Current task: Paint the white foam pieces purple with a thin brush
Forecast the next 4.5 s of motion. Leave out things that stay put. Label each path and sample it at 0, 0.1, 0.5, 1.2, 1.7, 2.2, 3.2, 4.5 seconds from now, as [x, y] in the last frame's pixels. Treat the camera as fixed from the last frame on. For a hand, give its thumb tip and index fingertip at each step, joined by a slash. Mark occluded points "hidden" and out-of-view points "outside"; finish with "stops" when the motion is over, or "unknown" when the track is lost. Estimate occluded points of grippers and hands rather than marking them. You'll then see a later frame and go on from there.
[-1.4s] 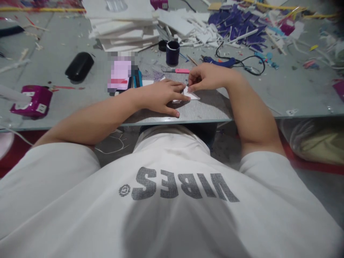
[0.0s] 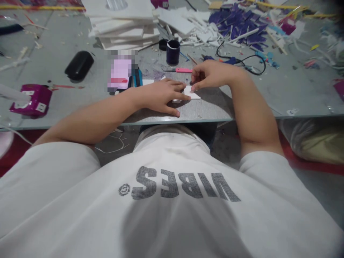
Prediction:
right hand: [187, 93]/[194, 84] [187, 93]/[194, 85] [187, 95]/[194, 85] [189, 93]/[193, 85] [189, 93]/[193, 85] [189, 91]/[192, 85] [187, 83]/[194, 83] [185, 90]/[190, 90]

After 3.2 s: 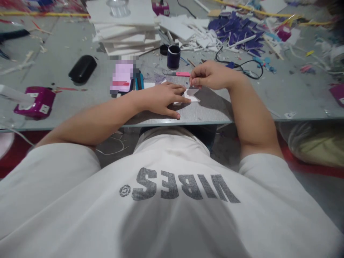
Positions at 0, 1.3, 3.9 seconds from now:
right hand: [187, 87]/[194, 87] [185, 93]/[190, 93] unknown

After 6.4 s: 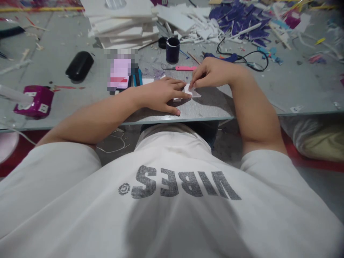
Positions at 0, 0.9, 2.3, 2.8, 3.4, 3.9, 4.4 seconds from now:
right hand: [191, 89]/[191, 90] [185, 86]/[193, 83] [187, 91]/[195, 89] [184, 90]/[195, 88] [187, 92]/[196, 89] [187, 89]/[197, 87] [187, 89]/[197, 85]

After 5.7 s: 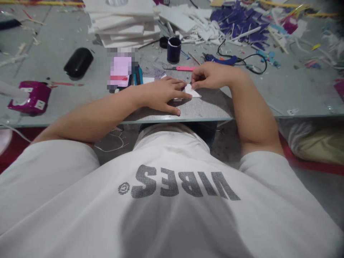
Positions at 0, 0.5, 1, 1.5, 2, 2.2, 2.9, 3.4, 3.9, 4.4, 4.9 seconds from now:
right hand: [190, 89]/[195, 87] [188, 92]/[195, 87] [188, 89]/[196, 84] [187, 90]/[195, 84] [186, 89]/[196, 84] [186, 90]/[195, 85] [187, 91]/[194, 86] [186, 95]/[192, 86] [187, 94]/[192, 84] [186, 94]/[191, 84] [184, 88]/[193, 83]

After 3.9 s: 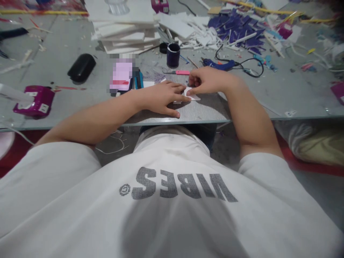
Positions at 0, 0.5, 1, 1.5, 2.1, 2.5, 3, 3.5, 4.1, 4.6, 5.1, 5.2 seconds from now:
right hand: [186, 97]/[191, 87] [186, 97]/[191, 87] [183, 91]/[193, 87] [185, 91]/[194, 89] [186, 93]/[190, 89] [182, 87]/[196, 88] [187, 88]/[192, 88] [188, 95]/[189, 93] stops

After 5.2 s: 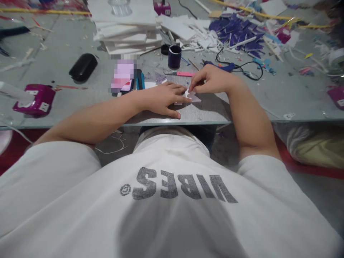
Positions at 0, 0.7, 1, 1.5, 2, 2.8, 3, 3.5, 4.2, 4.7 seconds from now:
right hand: [191, 94]/[190, 94] [187, 97]/[194, 91] [188, 97]/[194, 91] [187, 97]/[192, 91] [185, 98]/[191, 90] [189, 97]/[193, 90] [188, 94]/[192, 90] [186, 97]/[191, 89] [183, 98]/[191, 89] [182, 96]/[190, 89]

